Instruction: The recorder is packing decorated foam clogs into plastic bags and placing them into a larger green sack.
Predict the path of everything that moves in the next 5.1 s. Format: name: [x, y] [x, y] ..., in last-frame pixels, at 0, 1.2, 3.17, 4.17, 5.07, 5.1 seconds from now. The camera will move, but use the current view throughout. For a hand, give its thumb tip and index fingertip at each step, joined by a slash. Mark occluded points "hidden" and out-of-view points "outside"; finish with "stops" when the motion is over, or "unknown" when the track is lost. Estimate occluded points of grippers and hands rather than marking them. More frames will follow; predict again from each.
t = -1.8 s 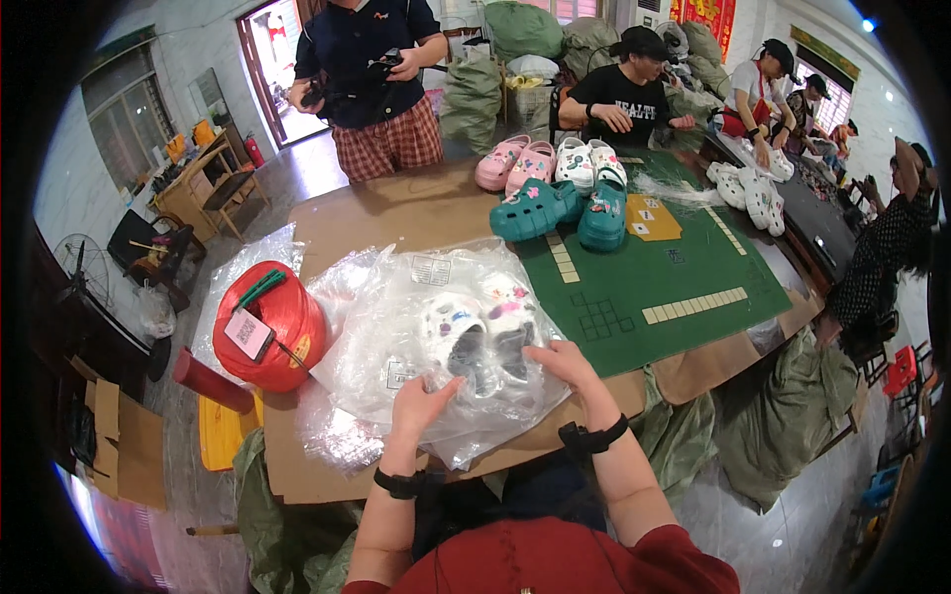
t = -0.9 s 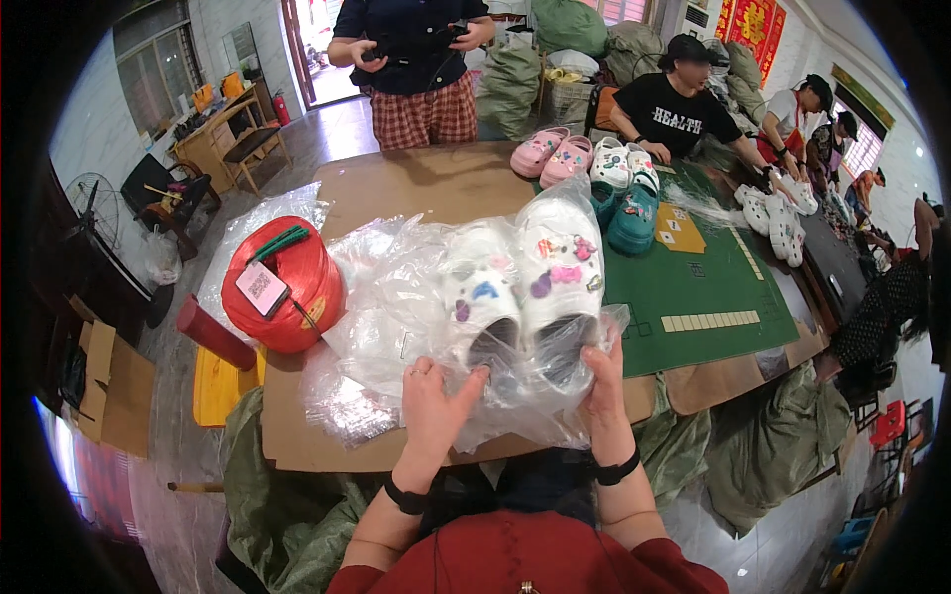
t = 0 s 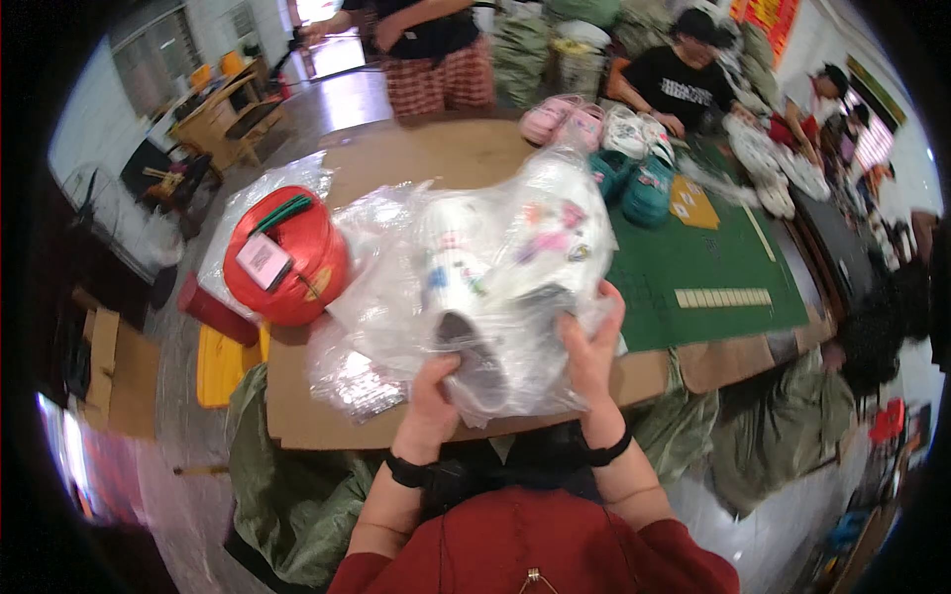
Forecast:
pair of white clogs in a clear plastic bag: [508, 279] [449, 265] [286, 534] hidden hidden hidden
left hand: [471, 378]/[468, 349] [361, 359]/[388, 321] [254, 572]/[270, 550] [350, 519]/[330, 507] [469, 366]/[451, 328] [470, 370]/[450, 330]
right hand: [562, 319]/[598, 284] [497, 340]/[522, 291] [391, 510]/[365, 496] [393, 524]/[381, 518] [527, 383]/[523, 361] [533, 380]/[529, 360]

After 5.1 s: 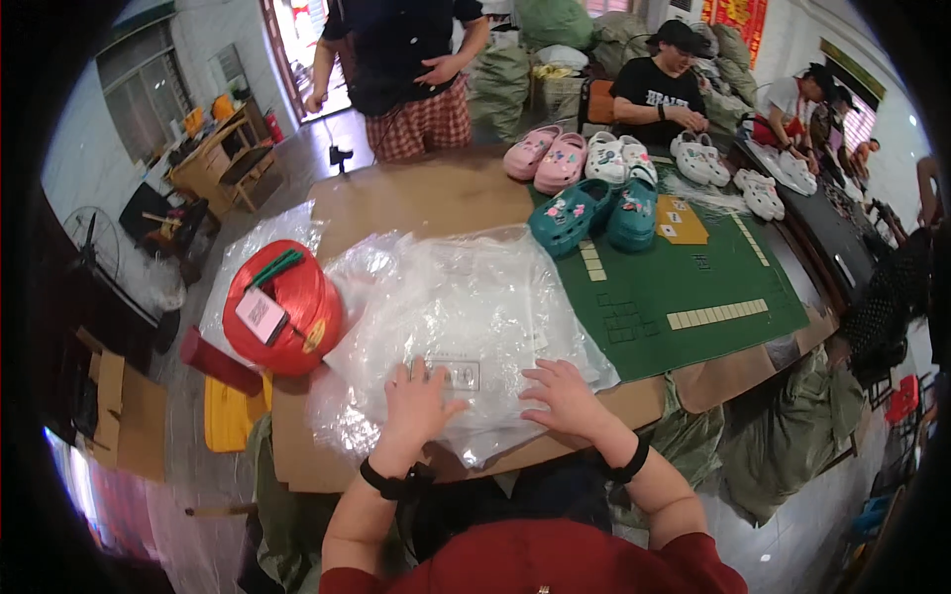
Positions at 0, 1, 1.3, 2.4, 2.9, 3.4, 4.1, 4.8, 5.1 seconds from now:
pair of teal clogs: [599, 215] [594, 218] [588, 225] [636, 310] [627, 310] [648, 323] [563, 430] [552, 401] [542, 394]
clear plastic bag: [465, 327] [465, 327] [465, 327] [465, 327] [465, 327] [472, 319] [484, 305] [492, 291] [487, 294]
left hand: [465, 406]/[444, 369] [478, 444]/[458, 387] [478, 442]/[457, 386] [489, 430]/[461, 376] [477, 430]/[458, 377] [454, 371]/[455, 367] [510, 367]/[511, 354] [518, 401]/[528, 386] [538, 427]/[554, 414]
right hand: [527, 413]/[522, 393] [628, 200]/[630, 182] [607, 204]/[598, 189] [642, 312]/[642, 292] [645, 310]/[650, 279] [679, 336]/[676, 317] [602, 440]/[604, 427] [577, 418]/[584, 400] [572, 414]/[579, 399]

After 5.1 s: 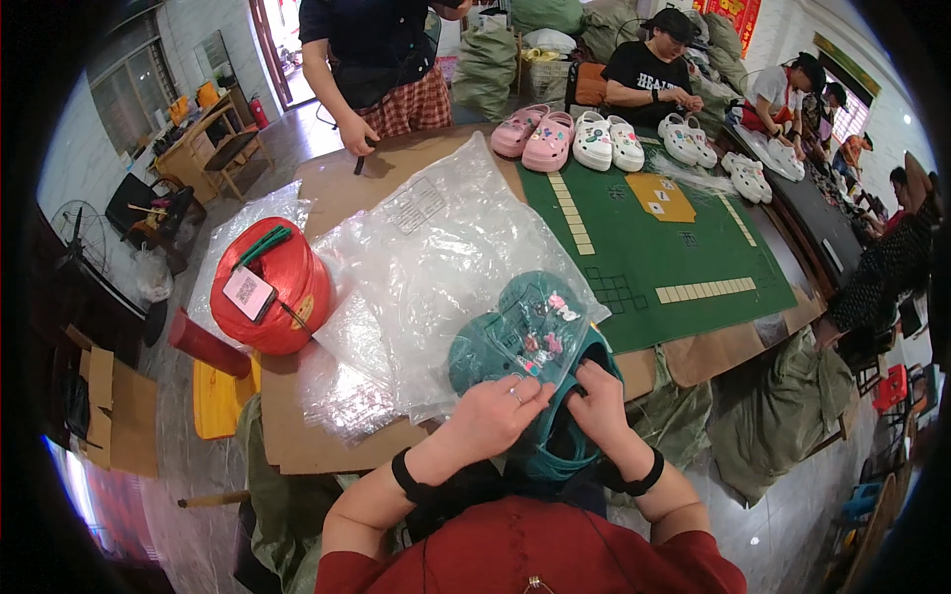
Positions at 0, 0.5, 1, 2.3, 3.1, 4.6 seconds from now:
pair of teal clogs: [535, 371] [521, 365] [513, 364] [490, 369] [497, 357] [488, 340]
clear plastic bag: [478, 270] [477, 273] [483, 293] [457, 290] [479, 285] [477, 293]
left hand: [532, 403]/[549, 388] [435, 346]/[422, 321] [458, 363]/[475, 357] [471, 471]/[434, 387] [462, 439]/[426, 367] [584, 430]/[574, 404]
right hand: [566, 391]/[572, 375] [556, 388]/[557, 367] [548, 380]/[552, 364] [557, 336]/[553, 325] [567, 344]/[567, 339] [562, 274]/[566, 264]

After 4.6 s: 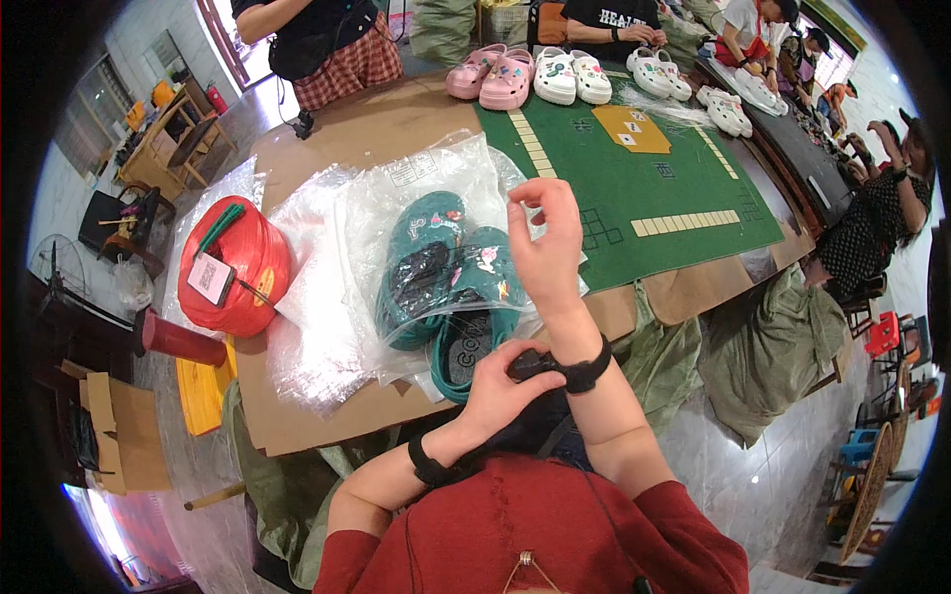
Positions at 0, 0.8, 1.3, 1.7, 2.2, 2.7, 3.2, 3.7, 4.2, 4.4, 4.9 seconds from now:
left hand: [558, 377]/[544, 349] [556, 370]/[542, 348] [271, 257]/[283, 246] [283, 278]/[287, 272] [417, 386]/[373, 320] [420, 377]/[376, 322] [415, 382]/[377, 312] [417, 387]/[378, 317] [395, 211]/[401, 162] [490, 179]/[483, 139] [547, 208]/[518, 145]
right hand: [513, 208]/[515, 197] [526, 199]/[528, 192] [486, 317]/[487, 311] [420, 420]/[419, 392] [512, 362]/[514, 289] [525, 337]/[528, 278] [496, 105]/[521, 49] [492, 2]/outside [585, 69]/[578, 82] [639, 91]/[636, 92] [658, 90]/[657, 87]

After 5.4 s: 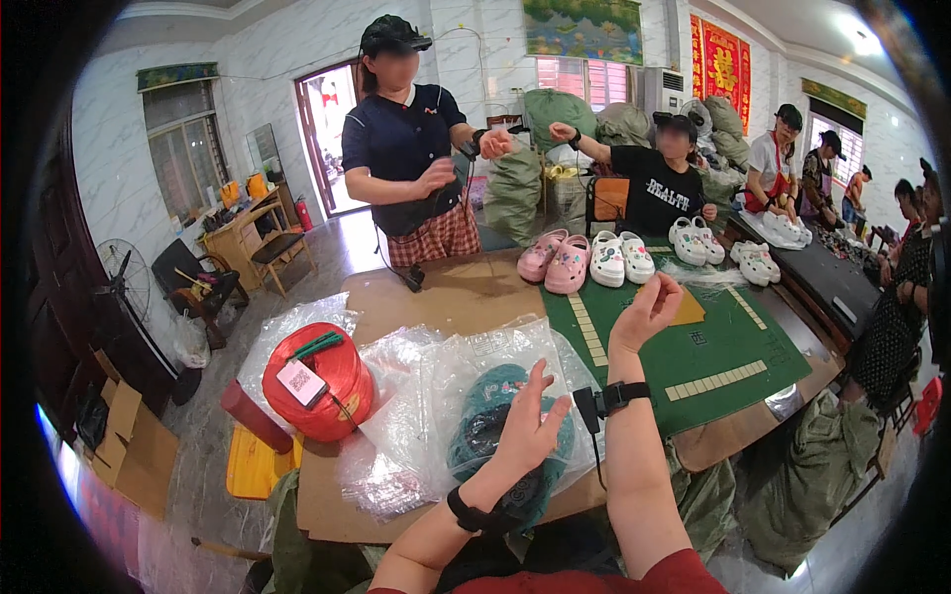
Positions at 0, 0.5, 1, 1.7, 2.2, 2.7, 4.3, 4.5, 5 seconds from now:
pair of teal clogs: [498, 434] [498, 434] [498, 434] [498, 434] [498, 434] [498, 434] [512, 437] [514, 430] [517, 427]
clear plastic bag: [487, 395] [487, 395] [487, 395] [487, 395] [487, 395] [487, 395] [499, 405] [503, 397] [514, 403]
left hand: [565, 400]/[541, 363] [569, 412]/[541, 370] [452, 381]/[452, 337] [264, 349]/[256, 338] [251, 373]/[239, 358] [349, 377]/[343, 366] [510, 521]/[474, 458] [517, 505]/[487, 452] [527, 506]/[505, 472]
right hand: [655, 278]/[656, 276] [639, 277]/[638, 274] [641, 285]/[645, 282] [678, 309]/[686, 303] [697, 309]/[701, 302] [645, 341]/[650, 333] [549, 514]/[561, 448] [554, 495]/[564, 438] [582, 458]/[586, 451]

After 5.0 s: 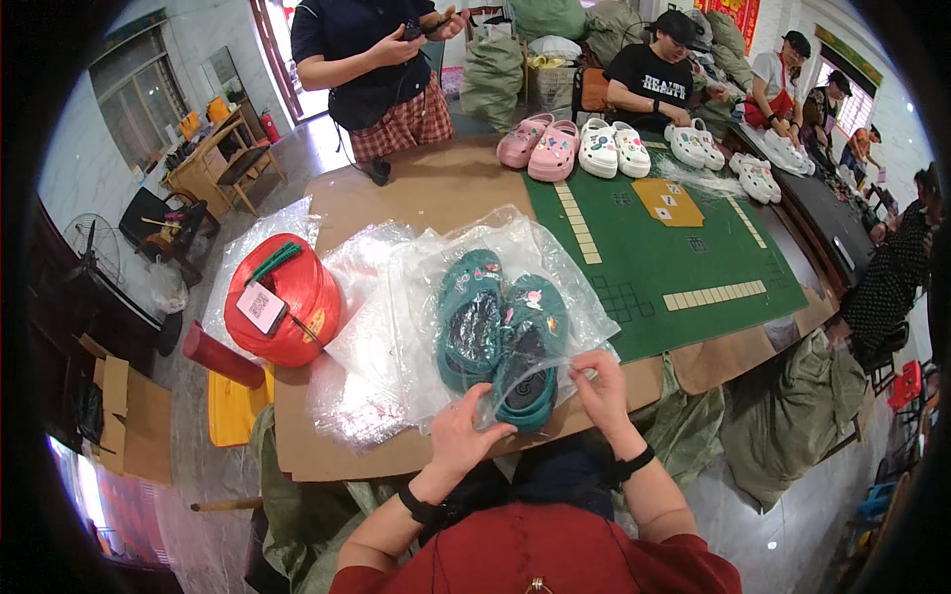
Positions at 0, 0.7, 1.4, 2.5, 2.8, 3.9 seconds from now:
pair of teal clogs: [501, 336] [537, 338] [535, 334] [502, 288] [489, 301] [489, 301]
clear plastic bag: [498, 309] [531, 319] [535, 322] [508, 299] [491, 302] [502, 306]
left hand: [515, 428]/[489, 388] [512, 394]/[507, 377] [495, 280]/[478, 261] [505, 382]/[463, 311] [436, 388]/[431, 357] [416, 370]/[410, 340]
right hand: [575, 372]/[579, 365] [568, 429]/[568, 420] [522, 352]/[551, 344] [491, 310]/[514, 288] [513, 417]/[514, 373] [581, 338]/[591, 319]

